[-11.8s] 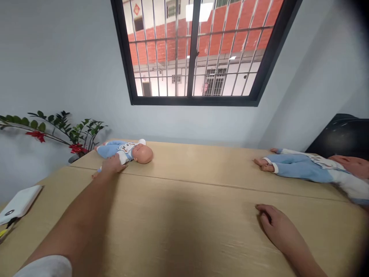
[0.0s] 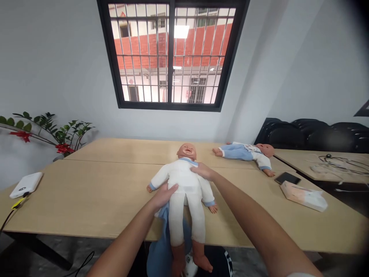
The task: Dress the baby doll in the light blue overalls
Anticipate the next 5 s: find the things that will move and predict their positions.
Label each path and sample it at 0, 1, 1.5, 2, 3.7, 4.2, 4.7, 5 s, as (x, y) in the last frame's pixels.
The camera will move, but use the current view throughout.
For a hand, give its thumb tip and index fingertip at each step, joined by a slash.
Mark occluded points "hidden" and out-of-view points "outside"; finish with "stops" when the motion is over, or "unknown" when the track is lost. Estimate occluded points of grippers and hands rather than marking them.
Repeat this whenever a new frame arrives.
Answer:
baby doll in white bodysuit: (184, 185) (181, 169) (181, 169) (181, 169) (179, 159) stops
light blue overalls: (163, 246) (171, 229) (175, 257) (190, 264) (202, 207) (199, 205) (200, 208) (200, 210)
left hand: (178, 183)/(180, 181) (166, 190)/(162, 193) (160, 230)/(155, 233) (183, 264)/(190, 256) (180, 183)/(183, 190) (178, 182)/(180, 189) (170, 175)/(170, 182) (171, 180)/(168, 179)
right hand: (189, 169)/(189, 168) (187, 245)/(187, 227) unknown

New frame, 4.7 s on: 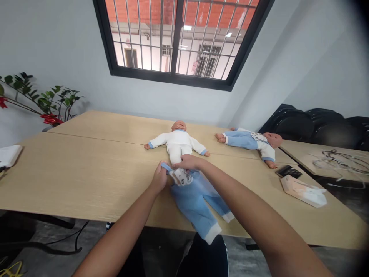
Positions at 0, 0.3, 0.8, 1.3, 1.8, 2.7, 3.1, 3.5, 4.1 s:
light blue overalls: (197, 199) (196, 199) (198, 200) (188, 195) (176, 183) (177, 192) (187, 209) (187, 206) (188, 203)
left hand: (167, 161)/(167, 167) (168, 165)/(165, 164) (178, 182)/(179, 179) (175, 165)/(173, 167) (172, 166)/(171, 163) unknown

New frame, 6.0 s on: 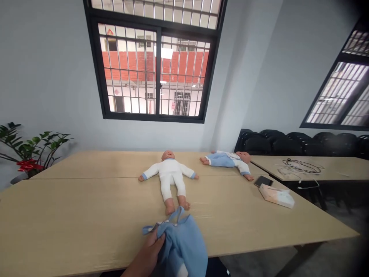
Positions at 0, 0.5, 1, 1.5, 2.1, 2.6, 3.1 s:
light blue overalls: (182, 246) (179, 229) (185, 239) (188, 247) (184, 257) (185, 251) (187, 249)
left hand: (165, 231)/(170, 225) (174, 240)/(174, 231) (173, 230)/(177, 222) outside/(187, 230) (178, 274)/(191, 250) (180, 262)/(185, 240) (177, 246)/(180, 231)

